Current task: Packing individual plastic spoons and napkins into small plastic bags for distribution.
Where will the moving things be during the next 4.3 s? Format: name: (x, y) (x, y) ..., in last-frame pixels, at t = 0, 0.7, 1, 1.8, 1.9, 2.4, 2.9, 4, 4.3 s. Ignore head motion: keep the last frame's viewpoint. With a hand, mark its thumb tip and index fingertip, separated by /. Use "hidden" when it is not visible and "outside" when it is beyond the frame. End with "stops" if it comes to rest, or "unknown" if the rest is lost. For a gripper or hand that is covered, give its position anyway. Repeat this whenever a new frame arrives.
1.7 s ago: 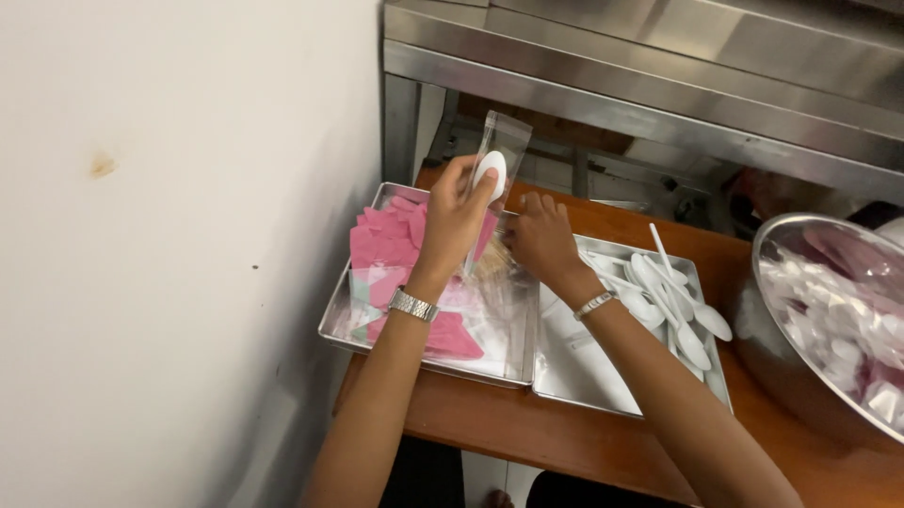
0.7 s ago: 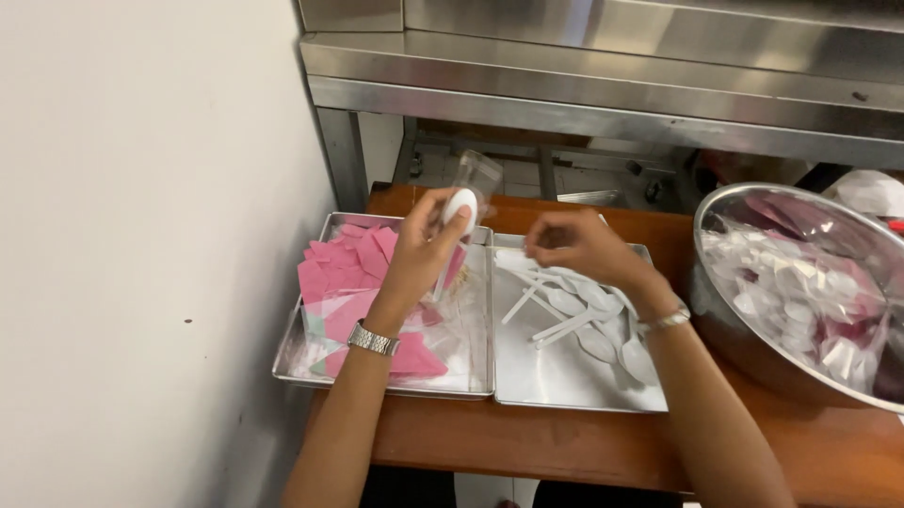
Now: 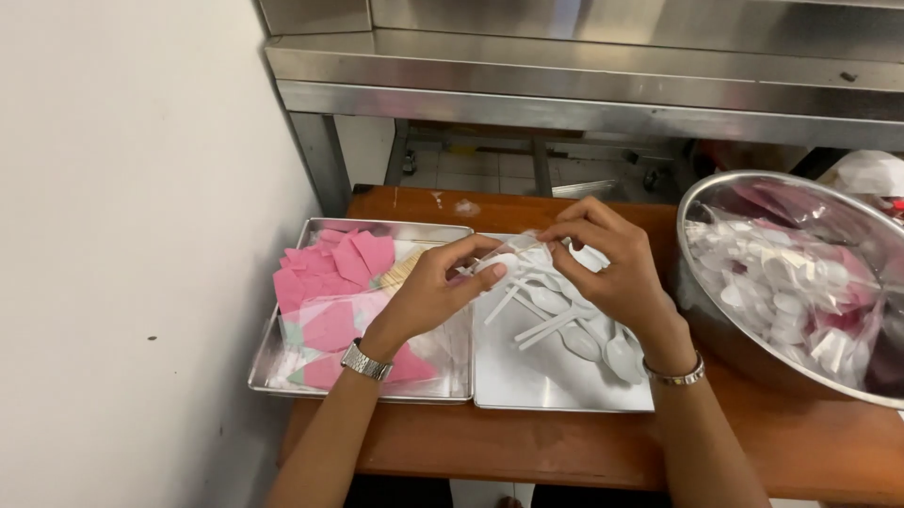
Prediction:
clear plastic bag with spoon and pink napkin: (487, 268) (484, 263) (508, 250) (856, 333) (838, 325) hidden hidden hidden hidden
clear plastic bag with pink napkin: hidden hidden hidden hidden hidden (396, 359) (382, 328) (380, 289) (474, 246)
left hand: (504, 269)/(509, 250) (486, 246)/(499, 231) (501, 271)/(502, 246) (444, 277)/(444, 267) (433, 330)/(431, 323) (410, 358)/(412, 360) (402, 342)/(401, 331) (368, 282)/(361, 283) (474, 261)/(478, 255)
right hand: (546, 242)/(538, 238) (544, 241)/(542, 195) (547, 231)/(542, 214) (853, 328)/(903, 365) outside/(869, 334) (696, 303)/(687, 313) (550, 321)/(551, 320) (556, 310)/(563, 316) (569, 337)/(557, 319)

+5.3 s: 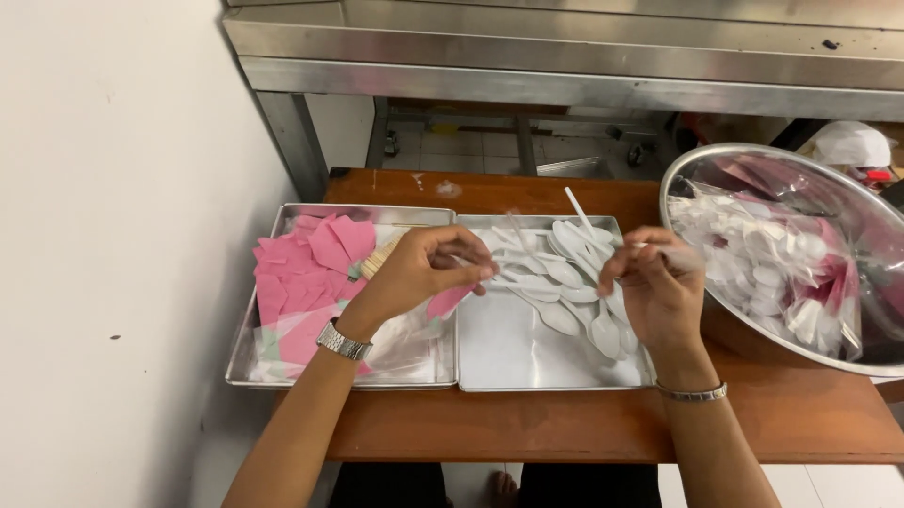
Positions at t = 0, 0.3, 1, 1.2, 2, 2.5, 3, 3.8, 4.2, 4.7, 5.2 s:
clear plastic bag with pink napkin: (466, 275) (483, 303) (487, 319) (487, 321) (438, 234) (379, 194) (379, 196) (384, 199) (436, 246) (463, 295) (455, 296)
white plastic spoon: (661, 254) (652, 238) (549, 280) (547, 278) (445, 245) (377, 211) (377, 214) (380, 214) (430, 257) (454, 305) (451, 309)
wooden toothpick: hidden hidden hidden hidden hidden hidden hidden (415, 248) (558, 174) (512, 248) (497, 251)
left hand: (489, 279)/(493, 257) (500, 308)/(503, 286) (506, 315)/(510, 299) (507, 315)/(510, 299) (443, 227)/(447, 200) (389, 190)/(381, 176) (384, 192)/(382, 180) (391, 193)/(385, 180) (449, 259)/(449, 224) (473, 298)/(481, 268) (468, 300)/(480, 278)
right hand: (651, 246)/(630, 236) (656, 240)/(621, 233) (590, 253)/(583, 231) (584, 252)/(578, 232) (610, 238)/(546, 247) (439, 267)/(434, 269) (433, 276)/(431, 268) (417, 269)/(430, 261) (589, 175)/(582, 185) (508, 262)/(515, 254) (491, 273)/(494, 263)

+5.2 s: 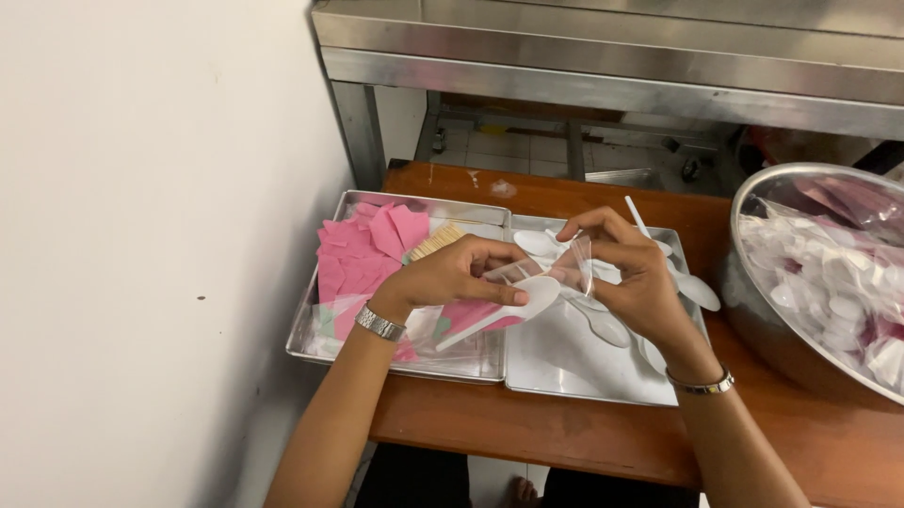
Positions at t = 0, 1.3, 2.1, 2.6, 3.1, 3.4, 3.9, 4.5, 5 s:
clear plastic bag with pink napkin: (514, 296) (547, 257) (740, 247) (825, 272) hidden hidden hidden hidden hidden
white plastic spoon: (508, 309) (544, 270) (739, 252) hidden hidden hidden hidden hidden hidden
clear plastic bag with pink napkin: hidden hidden hidden hidden (401, 325) (409, 324) (480, 207) (468, 176) (470, 207)
left hand: (527, 302)/(540, 281) (536, 264)/(543, 242) (529, 251)/(537, 234) (515, 247)/(521, 237) (393, 335)/(397, 314) (399, 338)/(397, 325) (459, 244)/(460, 208) (476, 195)/(485, 188) (463, 233)/(460, 235)
right hand: (552, 277)/(556, 268) (574, 249)/(591, 193) (813, 249)/(815, 244) (831, 261)/(844, 247) (683, 258)/(684, 217) (633, 282)/(628, 263) (615, 302)/(611, 295) (592, 272)/(582, 259) (490, 268)/(495, 263)

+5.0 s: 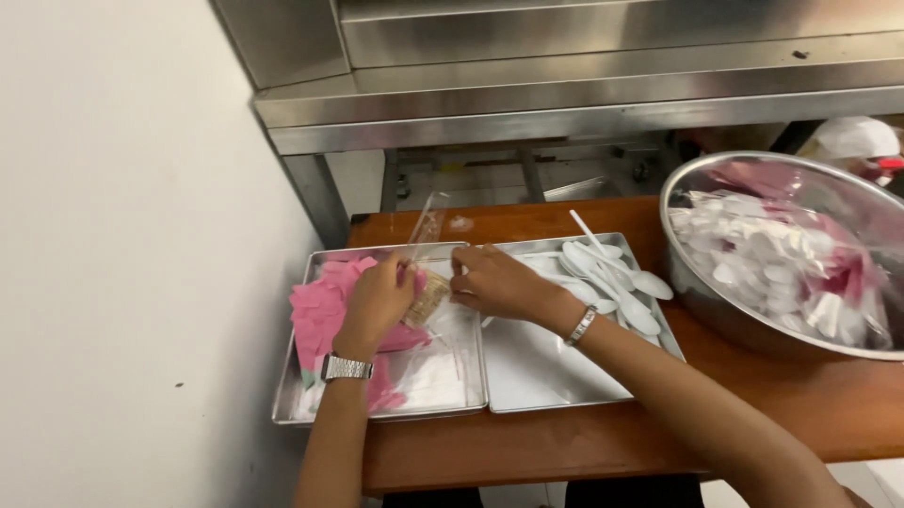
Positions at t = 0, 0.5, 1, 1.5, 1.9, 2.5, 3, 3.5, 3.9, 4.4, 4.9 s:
clear plastic bag with pink napkin: (421, 247) (413, 244) (415, 244) (413, 244) (408, 242) (408, 244) (430, 234) (435, 237) (438, 241) (437, 246) (451, 254)
white plastic spoon: hidden hidden hidden hidden hidden hidden hidden (634, 330) (618, 323) (575, 196) (504, 156)
left hand: (419, 272)/(417, 275) (410, 272)/(410, 278) (407, 272)/(408, 276) (405, 271)/(405, 276) (403, 269)/(400, 273) (406, 271)/(400, 276) (438, 259)/(438, 248) (446, 260)/(441, 233) (442, 257)/(448, 250) (447, 263)/(447, 253) (463, 270)/(463, 254)
right hand: (453, 300)/(457, 294) (456, 302)/(456, 297) (456, 303)/(456, 299) (437, 304)/(447, 296) (436, 304)/(436, 298) (433, 302)/(434, 297) (572, 282)/(589, 285) (622, 309)/(617, 303) (630, 297)/(612, 322) (604, 237)/(594, 210) (516, 128)/(510, 140)

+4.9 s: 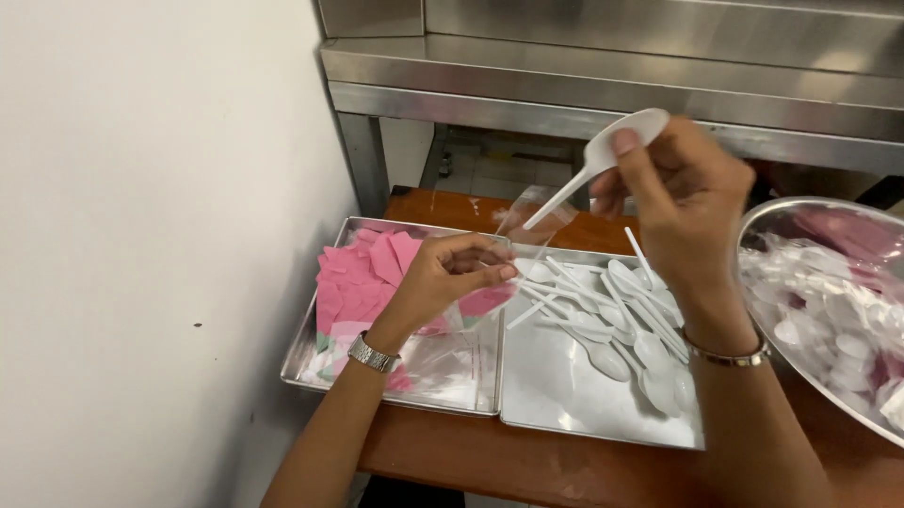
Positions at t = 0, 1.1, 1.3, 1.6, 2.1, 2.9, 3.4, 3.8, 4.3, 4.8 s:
clear plastic bag with pink napkin: (501, 258) (454, 213) (417, 201) (424, 206) (432, 209) (495, 260) (492, 252) (588, 219) (645, 184) (849, 193)
white plastic spoon: (593, 167) (457, 222) (419, 205) (426, 211) (433, 215) (499, 264) (493, 254) (598, 207) (644, 195) (870, 176)
wooden toothpick: hidden hidden hidden hidden (463, 281) (535, 231) (576, 227) (614, 222) hidden hidden
left hand: (512, 278)/(514, 261) (459, 231)/(454, 218) (427, 209)/(424, 203) (431, 211)/(430, 208) (438, 214)/(437, 206) (500, 264)/(505, 241) (499, 254)/(502, 235) (588, 181)/(600, 171) (634, 166)/(634, 162) (594, 145)/(601, 125)
right hand: (614, 137)/(601, 148) (524, 193)/(523, 193) (484, 282)/(486, 283) (468, 303)/(475, 299) (469, 283)/(475, 285) (542, 223)/(546, 220) (533, 256)/(532, 240) (627, 173)/(646, 146) (692, 170)/(706, 169) outside

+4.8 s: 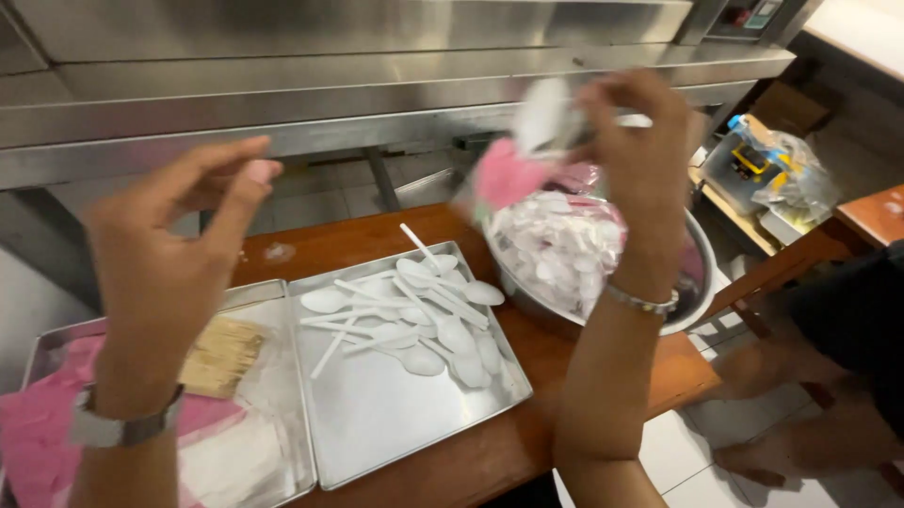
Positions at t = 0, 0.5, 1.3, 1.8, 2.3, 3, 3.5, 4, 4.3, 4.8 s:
clear plastic bag with pink napkin: (523, 152) (584, 228) hidden hidden hidden hidden hidden hidden hidden hidden
clear plastic bag with pink napkin: hidden hidden hidden hidden (183, 482) (180, 410) (136, 331) (270, 265) (268, 256) (279, 290)
white plastic spoon: hidden hidden hidden hidden hidden hidden hidden (411, 325) (399, 297) (455, 146)
left hand: (266, 168)/(268, 144) (181, 144)/(201, 143) (200, 469)/(206, 450) (180, 429)/(178, 391) (196, 475)/(204, 464) (174, 401)/(176, 381) (144, 322)/(125, 331) (270, 249)/(277, 230) (277, 267)/(263, 223) (278, 267)/(279, 248)
right hand: (577, 96)/(578, 102) (561, 204)/(569, 185) unknown

